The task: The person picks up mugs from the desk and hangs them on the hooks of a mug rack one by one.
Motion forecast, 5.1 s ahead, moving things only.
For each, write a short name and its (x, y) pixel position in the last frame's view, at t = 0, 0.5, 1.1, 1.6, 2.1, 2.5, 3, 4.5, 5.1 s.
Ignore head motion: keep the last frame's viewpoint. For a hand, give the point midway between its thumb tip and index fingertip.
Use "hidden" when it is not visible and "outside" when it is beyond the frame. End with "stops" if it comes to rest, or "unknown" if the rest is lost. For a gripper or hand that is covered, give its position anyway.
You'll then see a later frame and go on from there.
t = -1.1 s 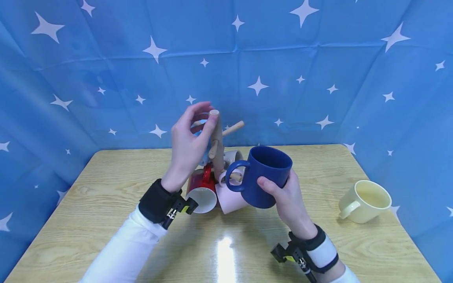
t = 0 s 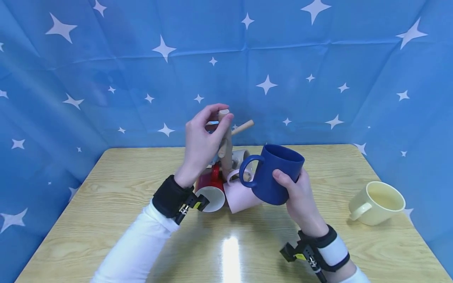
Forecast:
dark blue mug: (277, 175) (279, 162) (277, 142) (271, 138) (270, 138) (266, 138) (258, 140) (251, 142) (248, 144)
right hand: (275, 159) (281, 147) (283, 128) (278, 123) (277, 122) (272, 122) (261, 124) (252, 125) (249, 127)

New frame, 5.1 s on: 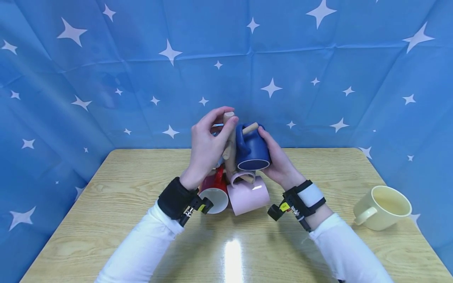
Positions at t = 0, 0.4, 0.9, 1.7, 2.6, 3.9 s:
left hand: (235, 115) (235, 115) (235, 115) (229, 113) (188, 149) (187, 178)
right hand: (253, 130) (254, 130) (253, 130) (262, 136) (298, 157) (362, 200)

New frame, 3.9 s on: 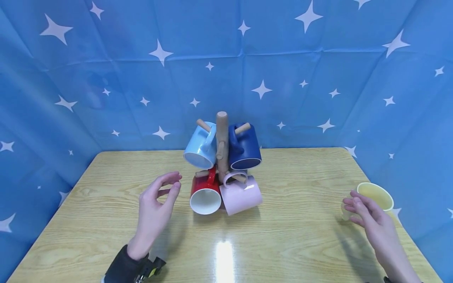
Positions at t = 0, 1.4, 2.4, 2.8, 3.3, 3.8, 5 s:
pale yellow mug: (369, 201) (366, 203) (324, 190) (310, 189) (309, 186) (312, 184) (275, 190)
left hand: (179, 179) (176, 177) (179, 178) (179, 178) (179, 179) (181, 175) (236, 188)
right hand: (349, 196) (342, 210) (310, 200) (309, 201) (314, 197) (332, 187) (297, 181)

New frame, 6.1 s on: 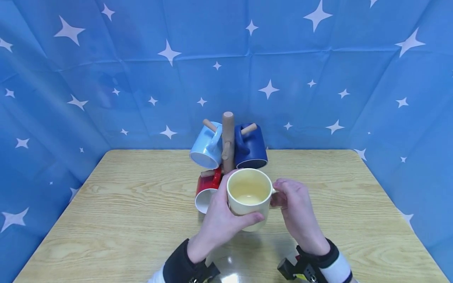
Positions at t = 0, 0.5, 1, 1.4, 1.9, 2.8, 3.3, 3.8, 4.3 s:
pale yellow mug: (249, 198) (245, 199) (237, 197) (228, 193) (226, 194) (218, 192) (210, 190) (204, 185) (205, 181)
left hand: (253, 191) (249, 189) (242, 184) (231, 180) (229, 180) (219, 178) (208, 176) (197, 172) (197, 168)
right hand: (273, 189) (272, 191) (263, 179) (264, 149) (240, 124) (220, 117) stops

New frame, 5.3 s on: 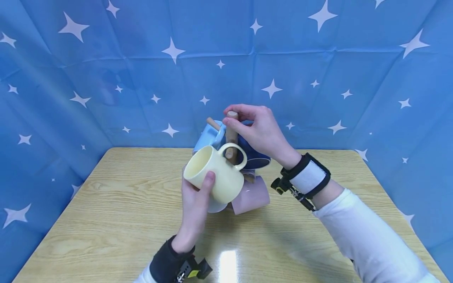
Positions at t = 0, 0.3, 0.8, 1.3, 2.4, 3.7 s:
left hand: (207, 165) (209, 165) (209, 164) (211, 166) (211, 166) (188, 156)
right hand: (224, 119) (224, 119) (224, 120) (224, 119) (224, 119) (233, 109)

